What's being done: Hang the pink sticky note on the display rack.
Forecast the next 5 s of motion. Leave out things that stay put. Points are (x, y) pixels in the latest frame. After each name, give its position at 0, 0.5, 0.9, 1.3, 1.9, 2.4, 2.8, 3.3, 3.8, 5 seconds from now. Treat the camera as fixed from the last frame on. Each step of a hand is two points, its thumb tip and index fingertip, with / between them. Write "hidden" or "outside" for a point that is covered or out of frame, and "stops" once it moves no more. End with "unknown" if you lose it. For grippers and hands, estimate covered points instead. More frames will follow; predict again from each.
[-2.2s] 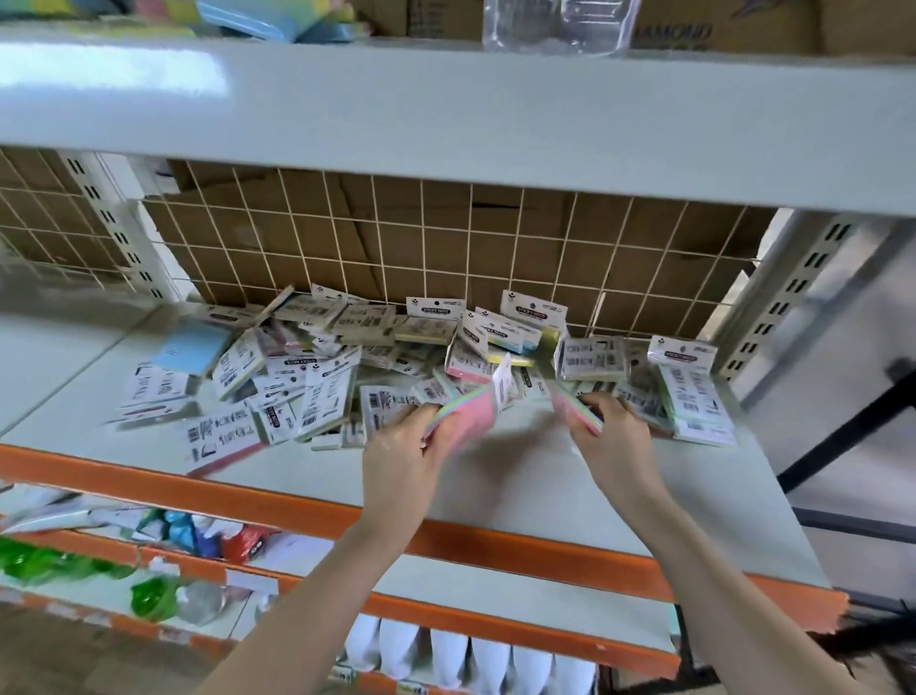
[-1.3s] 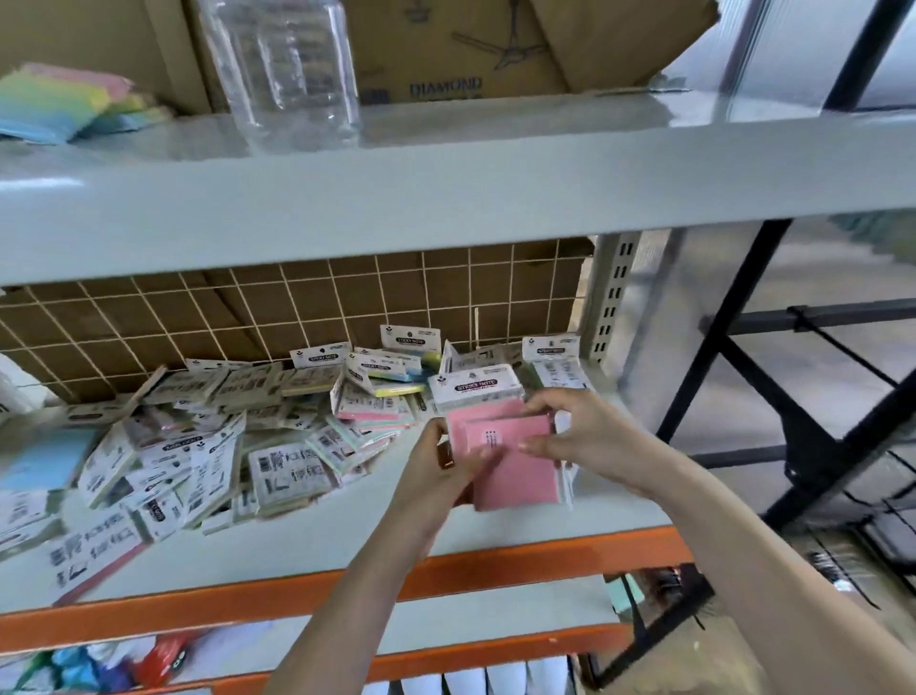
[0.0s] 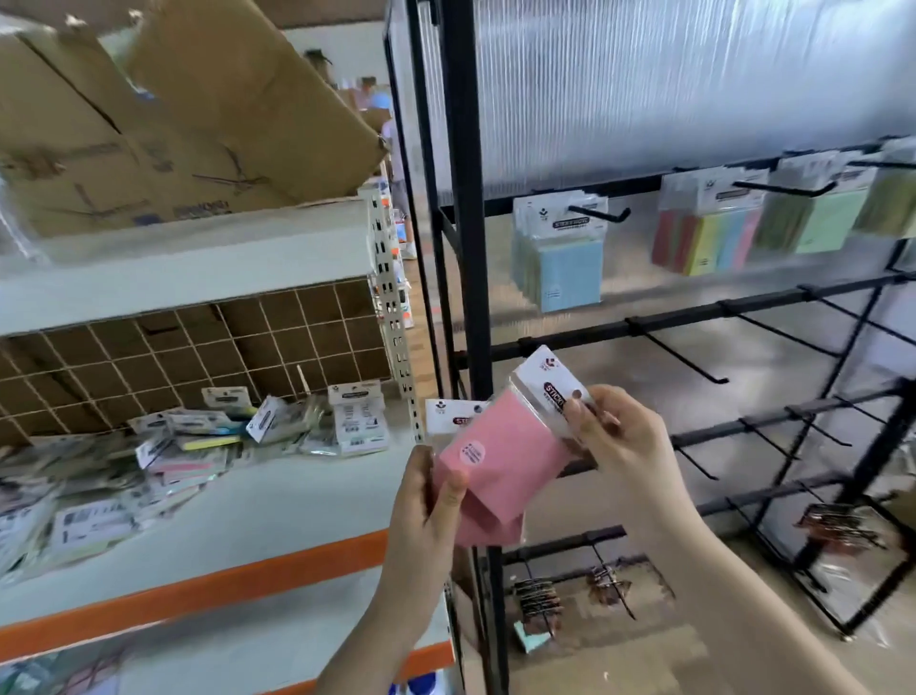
pink sticky note pack: (475, 484) (613, 385) (711, 352) (883, 330) outside outside outside outside outside hidden
pink sticky note pack: (512, 441) (727, 432) (809, 434) outside outside outside outside outside outside outside
left hand: (468, 481)/(465, 447) (602, 368)/(609, 368) (700, 336)/(713, 324) (885, 290)/(882, 304) outside outside outside outside outside outside
right hand: (567, 399)/(559, 408) (728, 340)/(709, 340) (770, 325)/(739, 331) outside outside outside outside outside outside outside

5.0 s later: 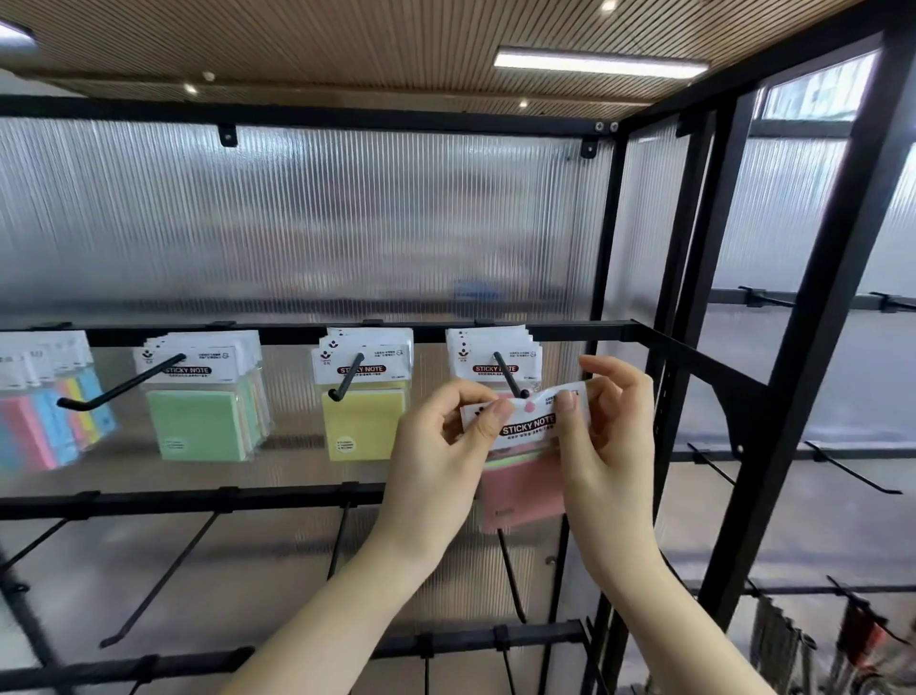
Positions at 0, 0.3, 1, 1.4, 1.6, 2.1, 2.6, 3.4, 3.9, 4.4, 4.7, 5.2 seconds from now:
pink sticky note pack: (525, 460) (521, 468) (503, 419) (496, 413) stops
left hand: (517, 402)/(514, 409) (510, 387)/(506, 398) (457, 390)/(465, 383) (449, 388)/(462, 375) (458, 397)/(463, 367) (429, 478)/(442, 437) (69, 616)/(108, 601) outside outside outside outside outside
right hand: (564, 392)/(577, 365) (559, 384)/(570, 361) (523, 388)/(549, 369) (520, 381)/(528, 384) (520, 383)/(527, 389) (504, 481)/(513, 507) (136, 569)/(151, 578) outside outside outside outside outside

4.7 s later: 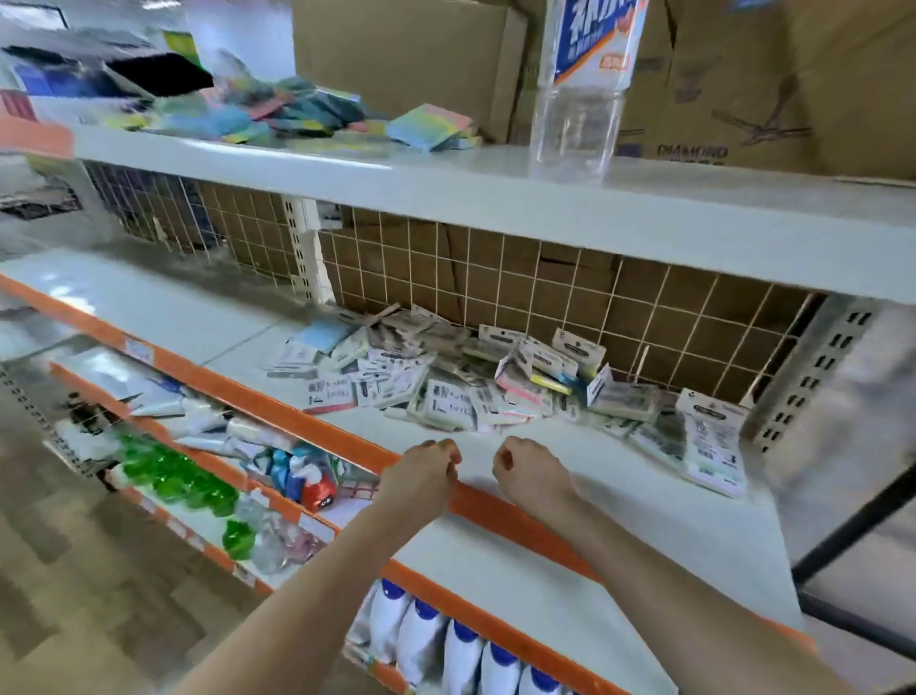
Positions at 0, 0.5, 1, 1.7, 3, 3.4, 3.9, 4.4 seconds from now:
pink sticky note pack: (448, 404) (439, 394) (444, 400) (438, 408) (465, 416) (548, 405) (827, 558) outside
pink sticky note pack: (495, 410) (477, 397) (482, 402) (471, 421) (520, 412) (559, 435) (830, 648) outside
left hand: (445, 456)/(456, 451) (448, 412)/(453, 391) (434, 429)/(443, 416) (424, 448)/(430, 430) (448, 424)/(450, 417) (545, 439)/(552, 424) (815, 640)/(799, 582) outside
right hand: (501, 460)/(499, 466) (468, 428)/(475, 413) (469, 432)/(470, 403) (480, 449)/(481, 427) (533, 427)/(527, 426) (563, 454)/(584, 461) (899, 632)/(875, 630) outside

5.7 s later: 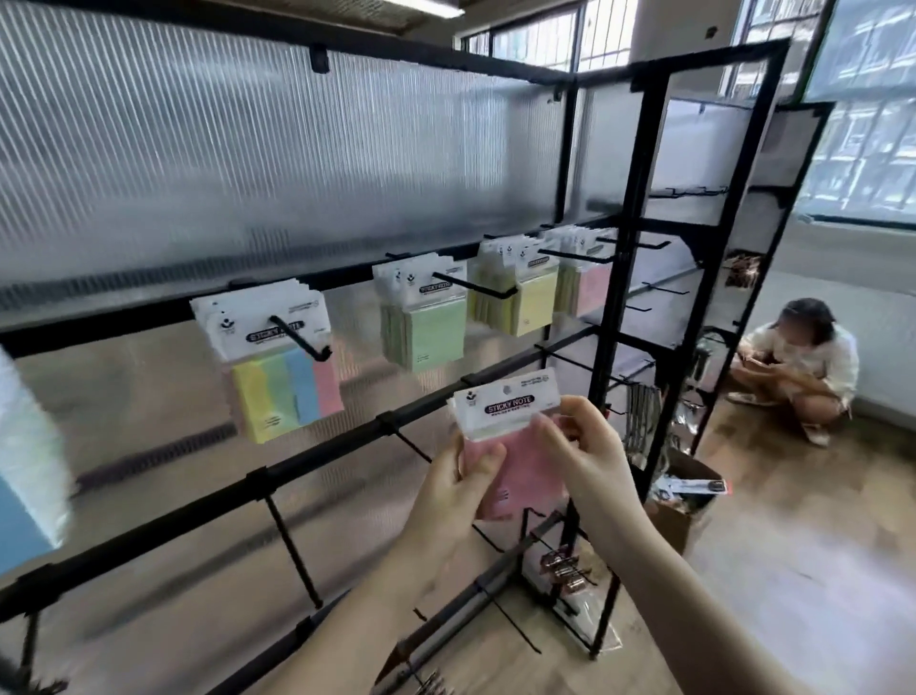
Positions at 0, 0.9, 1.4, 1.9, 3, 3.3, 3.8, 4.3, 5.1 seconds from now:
pink sticky note pack: (512, 447) (666, 321) (676, 295) (686, 267) (706, 265) (707, 262) (701, 266) (646, 269) (612, 274)
left hand: (501, 443)/(503, 420) (645, 291)/(645, 292) (666, 262)/(661, 265) (665, 233)/(667, 235) (680, 232)/(688, 231) (683, 229)/(689, 228) (675, 233)/(678, 233) (605, 266)/(600, 249) (602, 307)/(594, 278)
right hand: (531, 416)/(530, 411) (654, 302)/(654, 307) (665, 273)/(669, 263) (669, 237)/(666, 245) (665, 240)/(677, 245) (664, 238)/(678, 239) (663, 244)/(673, 239) (629, 258)/(641, 227) (597, 286)/(591, 280)

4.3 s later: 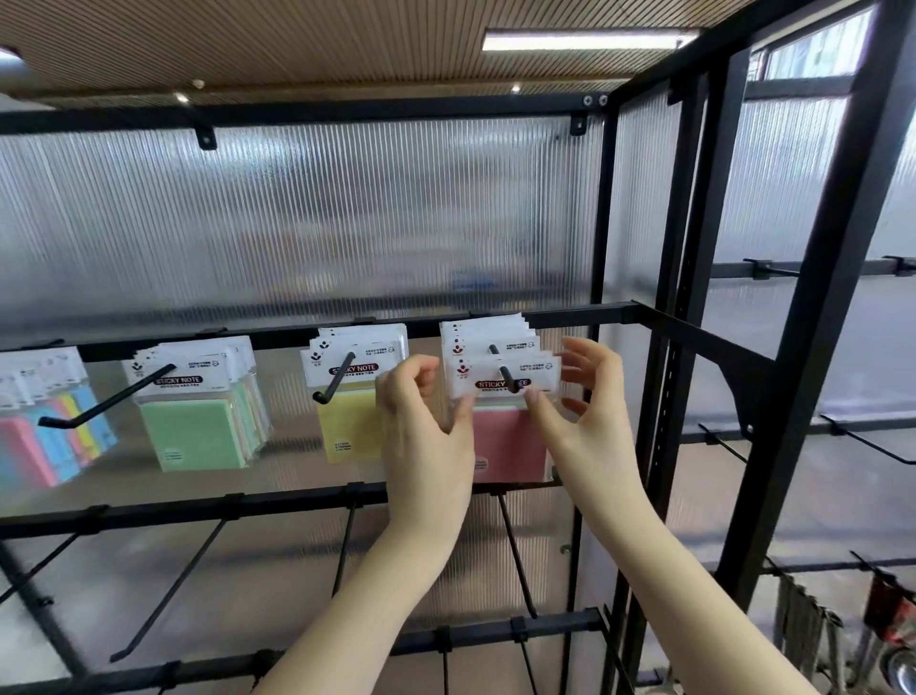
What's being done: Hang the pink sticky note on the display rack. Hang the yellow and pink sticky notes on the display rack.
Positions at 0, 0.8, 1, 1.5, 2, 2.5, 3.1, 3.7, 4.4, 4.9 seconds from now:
left hand: (466, 397)/(437, 369) (467, 461)/(469, 410) (446, 501)/(453, 458) (222, 563)/(241, 532) outside outside outside outside outside outside
right hand: (526, 390)/(558, 341) (502, 421)/(522, 407) (513, 477)/(521, 472) (299, 550)/(299, 539) outside outside outside outside outside outside

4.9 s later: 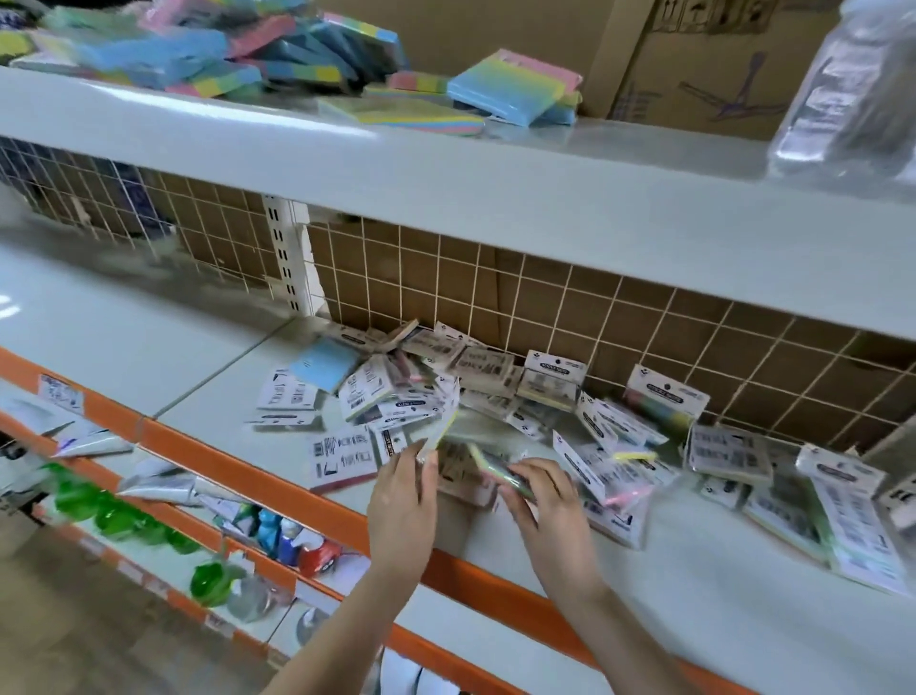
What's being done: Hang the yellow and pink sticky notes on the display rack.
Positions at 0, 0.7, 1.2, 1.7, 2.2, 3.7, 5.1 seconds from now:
yellow sticky note pack: (439, 427) (421, 441) (517, 441) (710, 512) outside hidden hidden
pink sticky note pack: (501, 473) (536, 463) (590, 446) (760, 540) outside hidden hidden
left hand: (426, 454)/(417, 446) (431, 472)/(422, 440) (506, 432)/(517, 441) (742, 553)/(707, 498) outside unknown
right hand: (502, 489)/(511, 470) (545, 463)/(566, 473) (599, 412)/(597, 409) (792, 514)/(754, 507) outside unknown

